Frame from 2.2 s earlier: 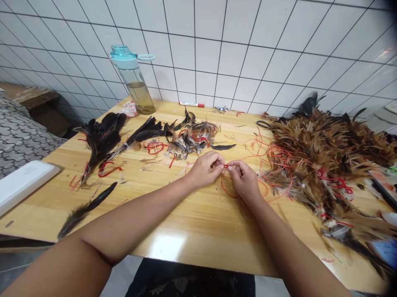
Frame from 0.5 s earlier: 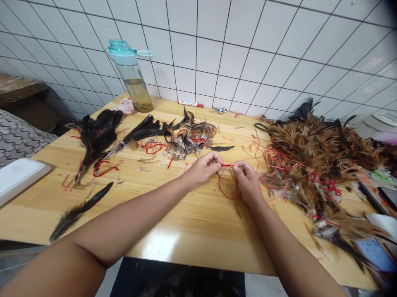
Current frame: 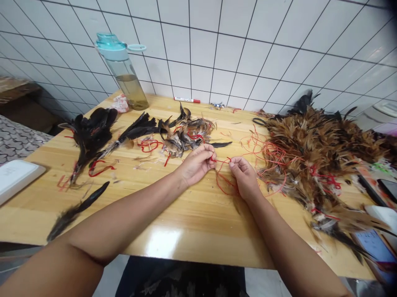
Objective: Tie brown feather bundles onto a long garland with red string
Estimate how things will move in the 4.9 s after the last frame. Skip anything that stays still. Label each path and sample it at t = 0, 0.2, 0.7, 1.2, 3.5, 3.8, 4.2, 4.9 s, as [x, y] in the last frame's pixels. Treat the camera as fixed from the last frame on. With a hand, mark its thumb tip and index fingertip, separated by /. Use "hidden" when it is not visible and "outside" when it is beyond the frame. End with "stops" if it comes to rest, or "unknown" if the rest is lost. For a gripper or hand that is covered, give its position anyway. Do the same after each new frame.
left hand: [215, 155]/[212, 151] [211, 151]/[208, 149] [213, 165]/[217, 165] [213, 155]/[212, 156] [223, 158]/[217, 158] [224, 159]/[218, 159] [225, 163]/[221, 163] [225, 165]/[219, 166]

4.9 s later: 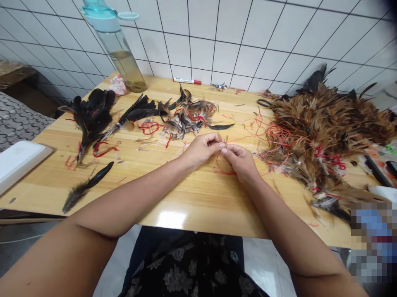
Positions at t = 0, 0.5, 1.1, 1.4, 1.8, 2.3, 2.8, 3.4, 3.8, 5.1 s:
small brown feather bundle: [225, 142] [228, 142] [230, 142] [225, 142] [228, 141] [220, 133] [198, 122] [199, 126] [198, 126] [201, 123]
left hand: [227, 144]/[221, 146] [242, 186]/[241, 188] [217, 146]/[217, 149] [219, 148]/[218, 149] [217, 135]/[219, 133] [220, 137]/[219, 139] [171, 120]/[174, 119] [175, 121]/[178, 125] [177, 123]/[176, 119] [167, 127]/[173, 131]

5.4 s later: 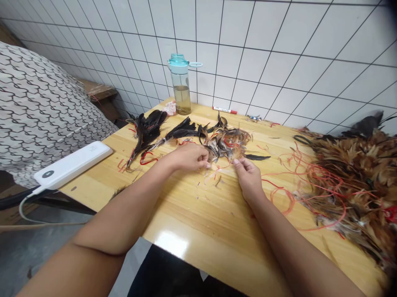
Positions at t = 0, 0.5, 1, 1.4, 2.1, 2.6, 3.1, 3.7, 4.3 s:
small brown feather bundle: [237, 153] [234, 154] [230, 155] [230, 154] [236, 149] [235, 151] [234, 151] [228, 154] [233, 153]
left hand: [209, 166]/[204, 166] [213, 159]/[211, 160] [230, 160]/[223, 160] [226, 157]/[222, 158] [217, 163]/[218, 167] [165, 143]/[172, 139] [198, 129]/[190, 131] [220, 154]/[222, 153] [225, 152]/[221, 148]

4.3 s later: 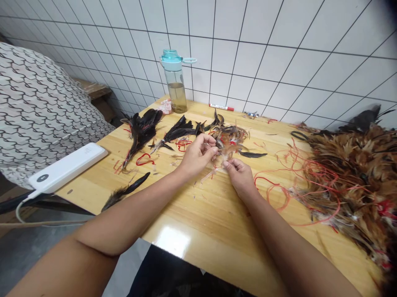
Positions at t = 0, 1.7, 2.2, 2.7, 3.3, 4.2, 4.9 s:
left hand: [221, 151]/[217, 146] [196, 137]/[195, 138] [204, 152]/[201, 152] [199, 147]/[199, 148] [203, 146]/[198, 149] [223, 157]/[219, 156] [207, 146]/[202, 150]

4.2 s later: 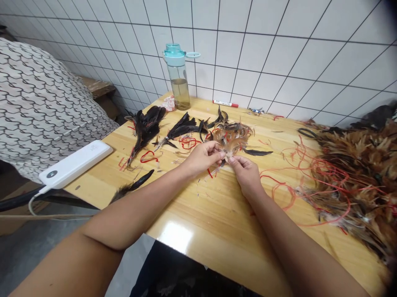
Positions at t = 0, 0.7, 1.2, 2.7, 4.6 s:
left hand: [227, 155]/[223, 153] [211, 143]/[206, 148] [210, 154]/[208, 155] [212, 156]/[218, 156] [213, 147]/[216, 150]

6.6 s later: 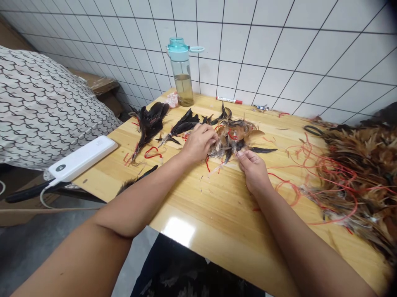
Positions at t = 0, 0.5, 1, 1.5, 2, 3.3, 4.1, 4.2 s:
left hand: [214, 139]/[219, 140] [217, 139]/[219, 140] [225, 150]/[226, 152] [228, 158]/[224, 160] [227, 148]/[223, 149] [224, 156]/[224, 157] [220, 142]/[221, 145] [222, 145]/[222, 148]

